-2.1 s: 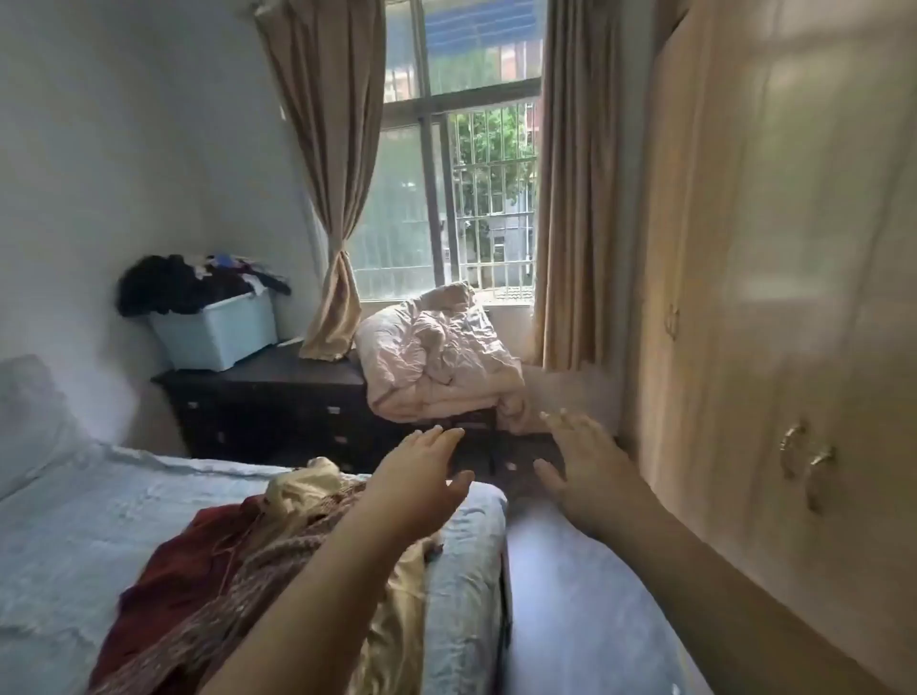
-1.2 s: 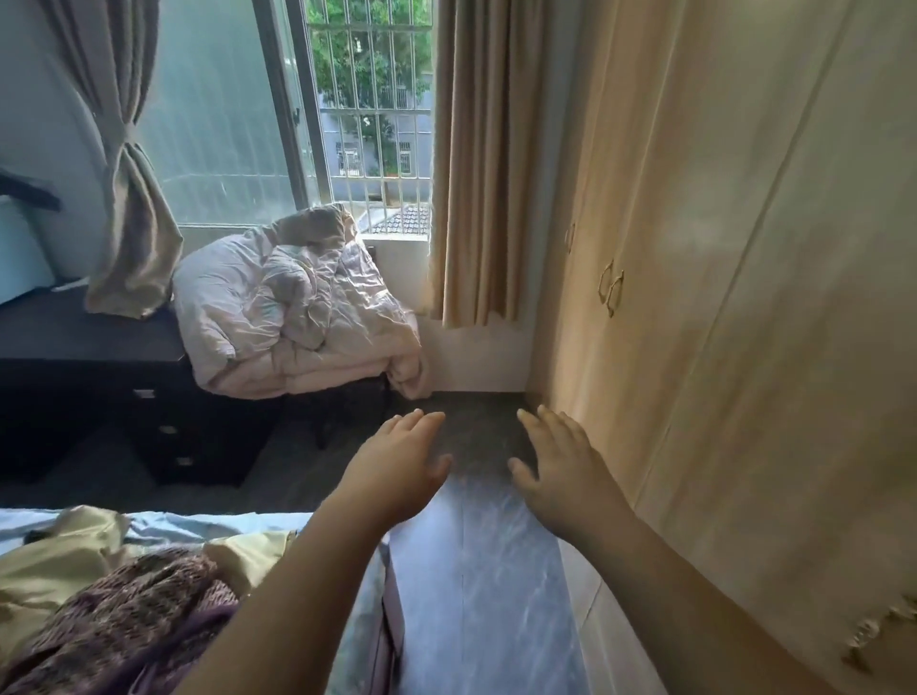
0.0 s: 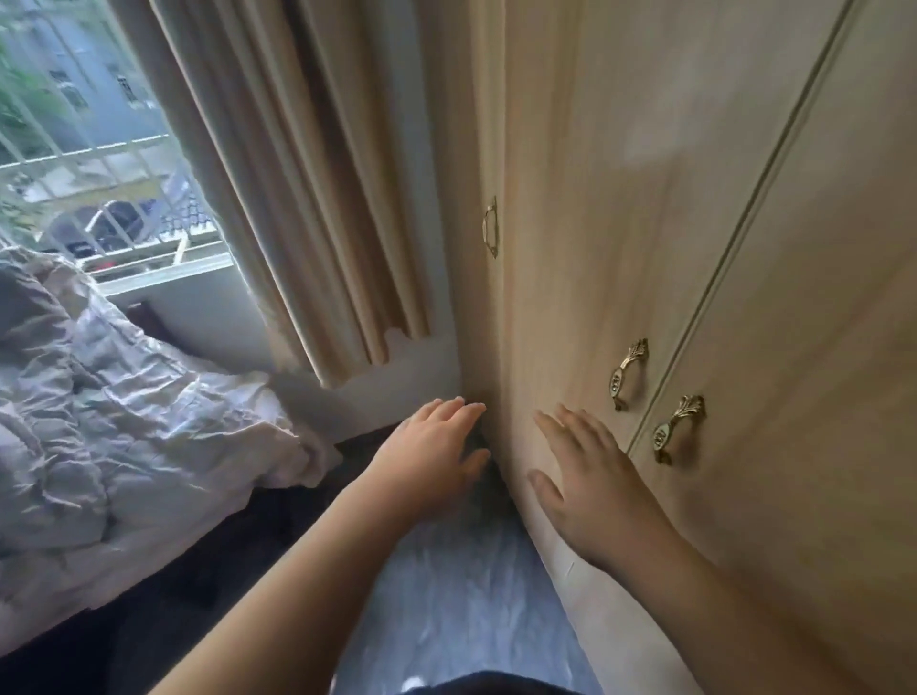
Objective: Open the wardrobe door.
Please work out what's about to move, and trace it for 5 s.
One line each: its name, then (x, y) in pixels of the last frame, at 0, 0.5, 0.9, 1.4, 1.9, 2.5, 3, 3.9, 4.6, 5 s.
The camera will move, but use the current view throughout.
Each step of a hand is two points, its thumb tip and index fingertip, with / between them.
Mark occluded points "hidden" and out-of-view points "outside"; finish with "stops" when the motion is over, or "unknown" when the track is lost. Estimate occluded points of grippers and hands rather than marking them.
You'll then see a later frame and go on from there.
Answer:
wooden wardrobe door with brass handle: (802, 387) (802, 387) (802, 387) outside outside hidden outside stops
wooden wardrobe door with brass handle: (616, 244) (616, 244) (616, 244) (616, 244) (616, 244) (616, 244) (616, 244) (580, 191) (317, 161) (228, 119)
left hand: (488, 447)/(481, 397) (543, 390)/(569, 360) (564, 433)/(607, 420) (536, 448)/(572, 431) outside outside (429, 637)/(489, 620) (605, 400)/(633, 372) (347, 397)/(362, 354) (270, 321)/(284, 307)
right hand: (538, 467)/(540, 411) (542, 411)/(575, 375) (606, 459)/(652, 452) (617, 426)/(622, 438) outside outside outside (576, 495)/(645, 486) (259, 302)/(280, 242) (187, 266)/(197, 210)

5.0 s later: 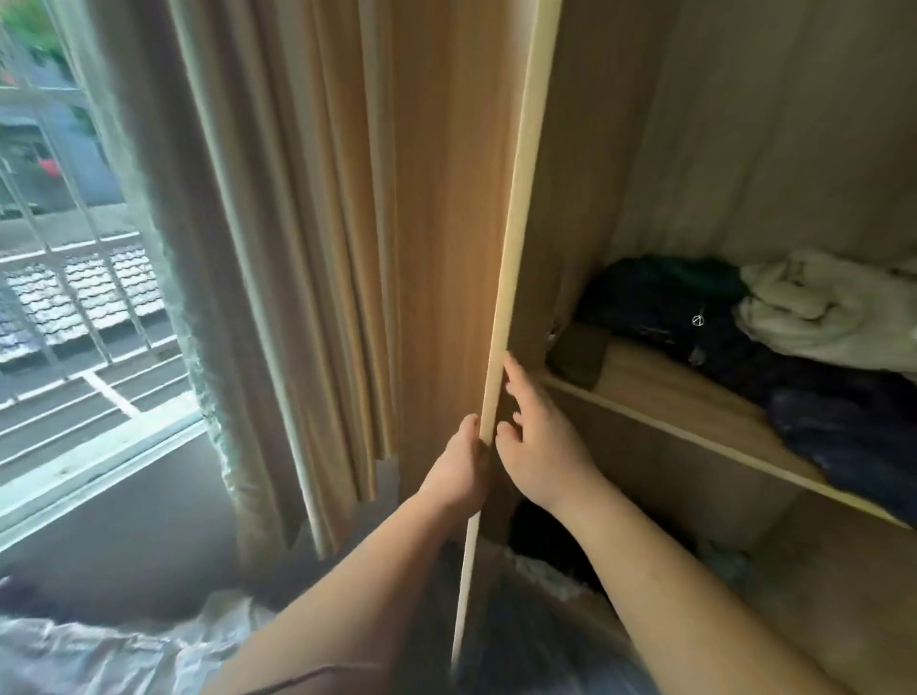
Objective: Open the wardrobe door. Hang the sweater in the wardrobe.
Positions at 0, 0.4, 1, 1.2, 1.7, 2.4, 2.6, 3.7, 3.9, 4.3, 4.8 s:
wooden wardrobe door with brass handle: (519, 258) (495, 614) stops
left hand: (510, 449)/(498, 433) (511, 599)/(525, 542) unknown
right hand: (495, 412)/(504, 348) (578, 616)/(593, 539) unknown

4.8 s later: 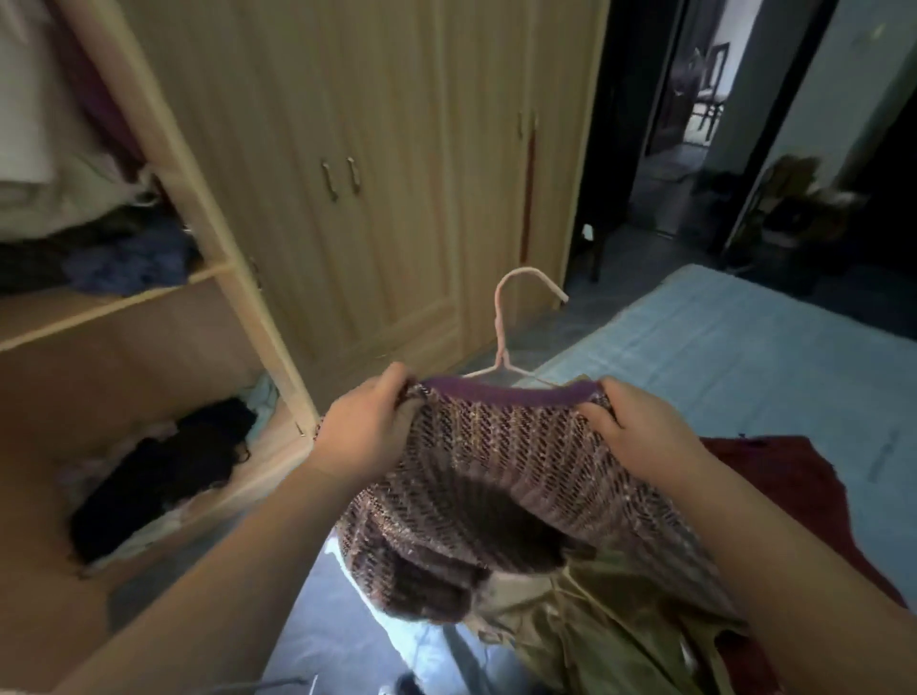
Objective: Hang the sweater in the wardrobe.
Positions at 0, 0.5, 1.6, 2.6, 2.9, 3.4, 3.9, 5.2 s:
tweed sweater with purple trim: (494, 487) (154, 394) outside outside outside outside outside outside
pale pink wire hanger: (504, 358) (74, 156) outside outside outside outside outside outside
left hand: (418, 395)/(415, 381) outside outside outside outside outside outside outside
right hand: (579, 401)/(588, 404) (202, 196)/(207, 209) outside outside outside outside outside outside

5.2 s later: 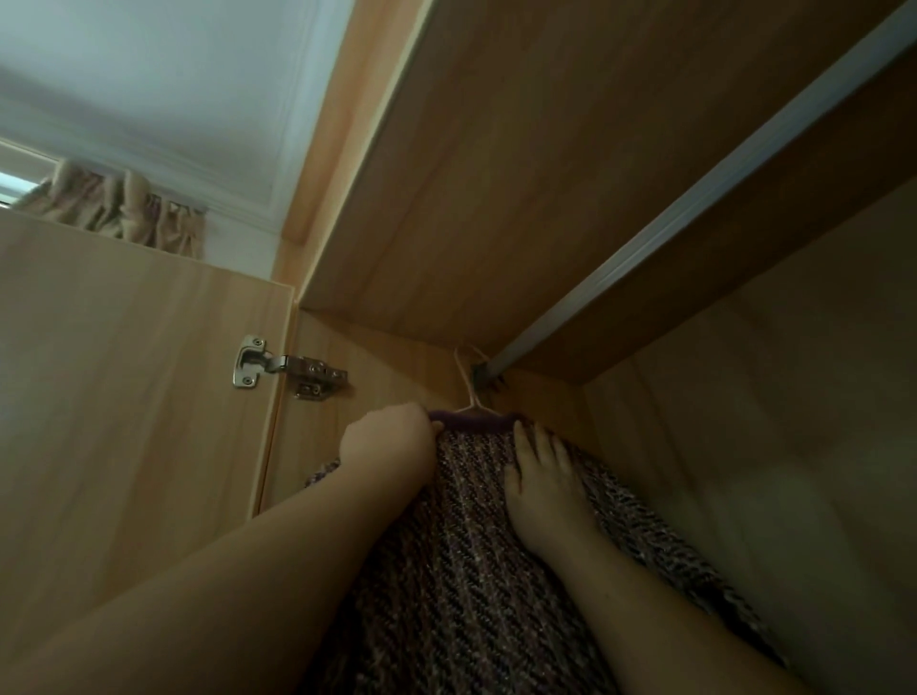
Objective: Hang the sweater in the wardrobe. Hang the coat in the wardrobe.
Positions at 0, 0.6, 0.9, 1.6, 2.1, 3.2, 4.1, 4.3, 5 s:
tweed sweater with purple trim: (480, 573) (496, 652) outside hidden hidden hidden hidden hidden hidden
pale pink wire hanger: (473, 397) (489, 421) (489, 421) hidden hidden hidden hidden hidden hidden
left hand: (435, 418)/(417, 434) (490, 617)/(493, 528) outside unknown
right hand: (509, 462)/(521, 420) (554, 597)/(562, 524) outside unknown

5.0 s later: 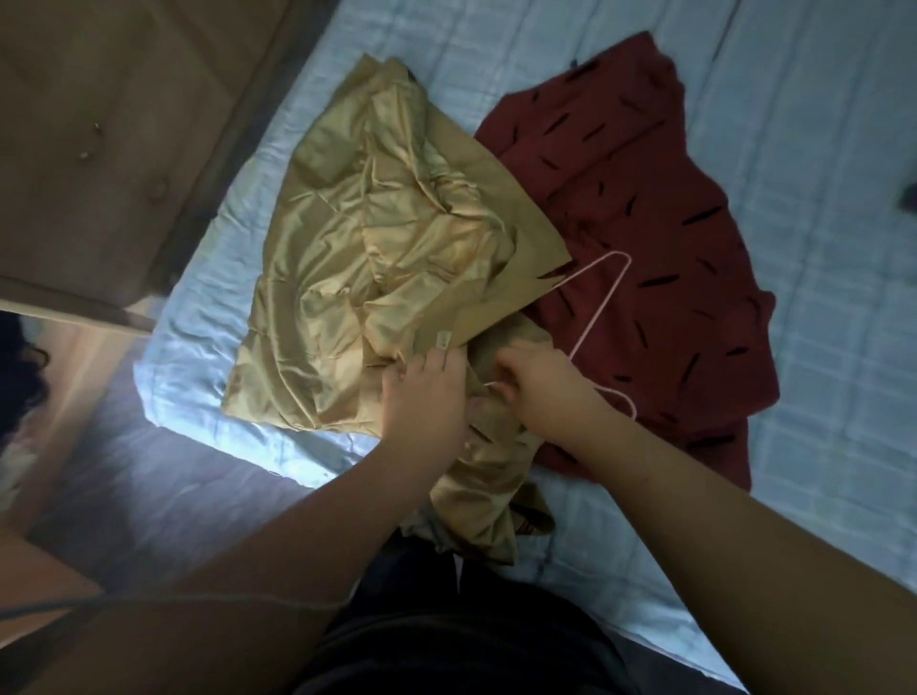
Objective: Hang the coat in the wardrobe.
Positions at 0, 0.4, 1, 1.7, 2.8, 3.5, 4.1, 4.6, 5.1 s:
khaki coat with satin lining: (394, 279) (356, 302) (315, 325) (313, 346) (274, 130) outside outside hidden hidden
pink wire hanger: (573, 337) (414, 324) (261, 301) (239, 320) outside hidden hidden hidden hidden
left hand: (470, 392)/(453, 360) (310, 405)/(326, 376) (191, 407)/(198, 385) (189, 416)/(184, 396) outside unknown
right hand: (497, 384)/(499, 381) (495, 288)/(475, 284) (387, 287)/(372, 227) (339, 307)/(327, 288) outside unknown

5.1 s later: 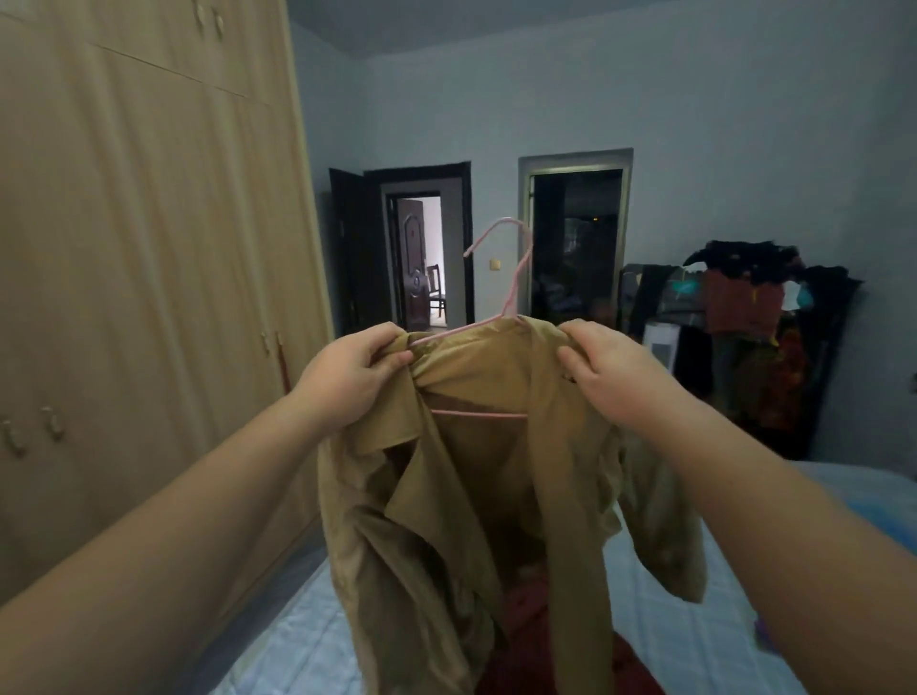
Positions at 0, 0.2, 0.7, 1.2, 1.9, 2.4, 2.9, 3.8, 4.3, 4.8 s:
khaki coat with satin lining: (487, 494) (468, 529) (225, 565) outside outside outside outside outside outside outside
pink wire hanger: (502, 330) (452, 353) (142, 289) outside outside outside outside outside hidden hidden
left hand: (408, 353)/(411, 359) (383, 375)/(385, 385) (84, 282)/(81, 288) outside outside outside unknown
right hand: (556, 347)/(548, 334) (505, 361)/(495, 365) (391, 273)/(368, 281) outside outside outside outside outside unknown

